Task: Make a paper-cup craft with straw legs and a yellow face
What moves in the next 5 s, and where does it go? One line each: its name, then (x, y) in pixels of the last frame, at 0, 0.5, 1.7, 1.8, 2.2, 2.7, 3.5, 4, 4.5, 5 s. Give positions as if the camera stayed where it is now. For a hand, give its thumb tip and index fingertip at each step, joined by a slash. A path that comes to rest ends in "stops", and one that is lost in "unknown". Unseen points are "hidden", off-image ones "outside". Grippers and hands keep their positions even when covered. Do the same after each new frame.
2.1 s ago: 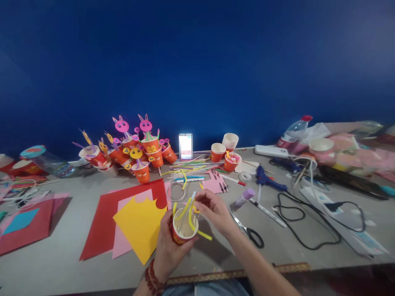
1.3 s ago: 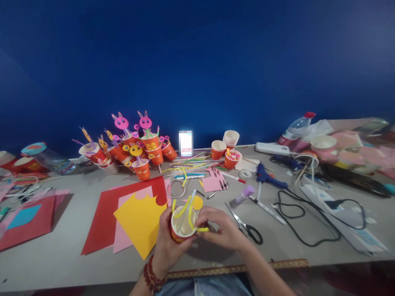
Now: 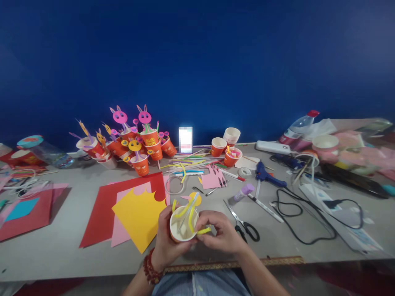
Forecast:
red paper cup with yellow straw legs: (183, 226) (185, 220) (186, 221) (185, 221) (185, 217) (185, 216) (186, 213) (186, 215) (185, 212) (185, 211)
left hand: (194, 237)/(174, 207) (174, 225)/(173, 213) (182, 225)/(184, 230) (183, 225)/(183, 229) (185, 225)/(181, 230) (184, 226)/(180, 231) (184, 223)/(189, 221) (186, 235)/(179, 196) (190, 227)/(186, 198) (187, 224)/(183, 198)
right hand: (197, 235)/(197, 234) (198, 231)/(197, 232) (198, 233)/(195, 235) (197, 233)/(194, 234) (194, 231)/(194, 231) (192, 229)/(193, 230) (196, 227)/(195, 227) (198, 227)/(196, 227) (197, 220)/(197, 219) (196, 215)/(198, 214)

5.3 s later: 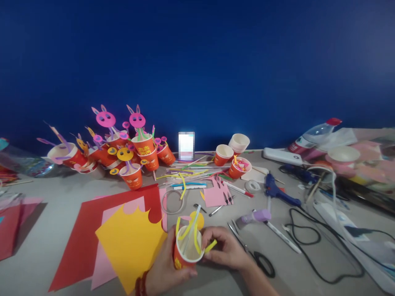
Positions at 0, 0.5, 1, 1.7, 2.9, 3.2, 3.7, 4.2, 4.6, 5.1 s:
red paper cup with yellow straw legs: (188, 250) (188, 253) (188, 261) (188, 265) (189, 247) (188, 245) (177, 237) (166, 239) stops
left hand: (195, 276)/(187, 226) (196, 278)/(185, 228) (194, 288)/(184, 234) (194, 295)/(183, 238) (187, 257)/(190, 256) (186, 258)/(195, 258) (178, 249)/(182, 253) (163, 238)/(162, 239) (162, 239)/(161, 241) (159, 238)/(157, 240)
right hand: (205, 258)/(205, 252) (204, 260)/(205, 254) (205, 274)/(205, 265) (207, 284)/(204, 269) (201, 267)/(202, 265) (199, 269)/(202, 266) (205, 256)/(200, 243) (201, 229)/(195, 216) (201, 227)/(196, 215) (205, 222)/(200, 211)

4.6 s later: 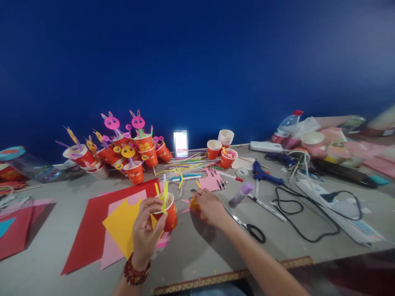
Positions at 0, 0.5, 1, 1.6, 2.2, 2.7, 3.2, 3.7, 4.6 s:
red paper cup with yellow straw legs: (166, 213) (165, 212) (151, 207) (153, 201) (154, 196) (143, 192) (137, 194) stops
yellow paper bunny face with pink ears: (194, 205) (196, 206) (195, 207) (193, 207) (194, 207) (194, 208) (190, 213) (189, 212) (188, 221)
yellow paper sheet with cut-outs: (126, 226) (126, 226) (138, 231) (141, 231) (141, 231) (140, 231) (132, 228) stops
left hand: (163, 212)/(162, 212) (161, 211)/(159, 211) (146, 205)/(144, 205) (158, 199)/(159, 198) (159, 200)/(162, 200) (155, 191)/(158, 195) (177, 212)/(176, 202) (185, 207)/(182, 211) (182, 215)/(180, 201)
right hand: (199, 209)/(193, 200) (202, 204)/(197, 196) (200, 201)/(195, 196) (199, 202)/(195, 199) (200, 203)/(195, 201) (199, 203)/(195, 201) (194, 205)/(192, 203) (194, 206)/(193, 202) (181, 198)/(181, 199)

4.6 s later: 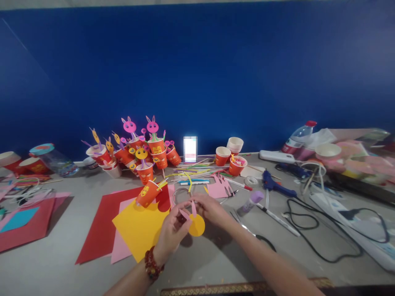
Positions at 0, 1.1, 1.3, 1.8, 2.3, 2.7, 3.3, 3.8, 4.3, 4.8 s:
yellow paper bunny face with pink ears: (196, 224) (195, 221) (195, 220) (192, 216) (193, 215) (192, 212) (191, 211) (194, 214) stops
blue hot glue gun: (272, 183) (272, 183) (272, 183) (272, 183) (272, 183) (272, 182) (346, 177) (225, 234) (220, 230) (219, 230)
left hand: (191, 218)/(189, 204) (192, 221)/(190, 227) (192, 221)/(191, 225) (191, 216)/(190, 224) (194, 218)/(194, 226) (195, 216)/(193, 223) (194, 214)/(192, 220) (196, 218)/(197, 220) (197, 220)/(196, 225) (196, 220)/(195, 226)
right hand: (190, 201)/(189, 203) (199, 219)/(204, 229) (199, 219)/(204, 227) (212, 218)/(208, 219) (282, 185)/(280, 178) (276, 189)/(273, 183) (323, 177)/(323, 181) (220, 237)/(223, 241) (215, 232)/(222, 239) (216, 232)/(223, 238)

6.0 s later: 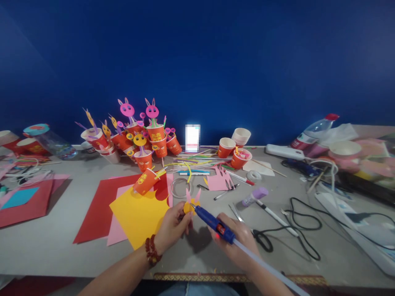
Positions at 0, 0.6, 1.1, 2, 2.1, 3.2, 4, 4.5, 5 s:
yellow paper bunny face with pink ears: (191, 206) (190, 206) (191, 206) (191, 207) (191, 207) (189, 204) (191, 207) (208, 212) (208, 217)
blue hot glue gun: (216, 225) (219, 225) (220, 224) (220, 224) (220, 224) (284, 175) (276, 178) stops
left hand: (194, 211)/(192, 217) (192, 210)/(194, 213) (192, 211)/(194, 213) (192, 211)/(194, 213) (192, 211)/(194, 212) (190, 206)/(188, 211) (194, 212)/(193, 209) (180, 200)/(181, 199) (176, 195)/(179, 194)
right hand: (213, 227)/(220, 234) (215, 227)/(222, 233) (215, 227)/(223, 232) (216, 226)/(223, 231) (216, 227)/(223, 230) (287, 181)/(286, 176) (230, 221)/(225, 214) (215, 208)/(217, 218) (218, 214)/(219, 223)

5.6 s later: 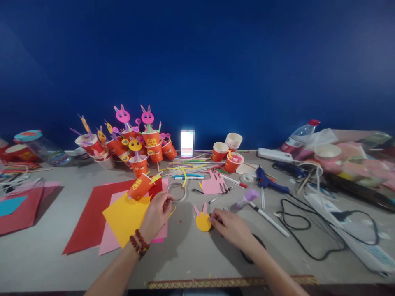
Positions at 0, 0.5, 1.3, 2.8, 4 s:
thin roll of tape: (177, 192) (176, 194) (185, 204) (187, 206) (173, 200)
left hand: (171, 201)/(174, 201) (174, 203)/(176, 204) (184, 222)/(191, 219) (185, 217)/(192, 217) (197, 244)/(203, 231)
right hand: (213, 218)/(214, 224) (213, 217)/(216, 225) (195, 212)/(195, 212) (200, 219)/(199, 225) (208, 220)/(208, 224)

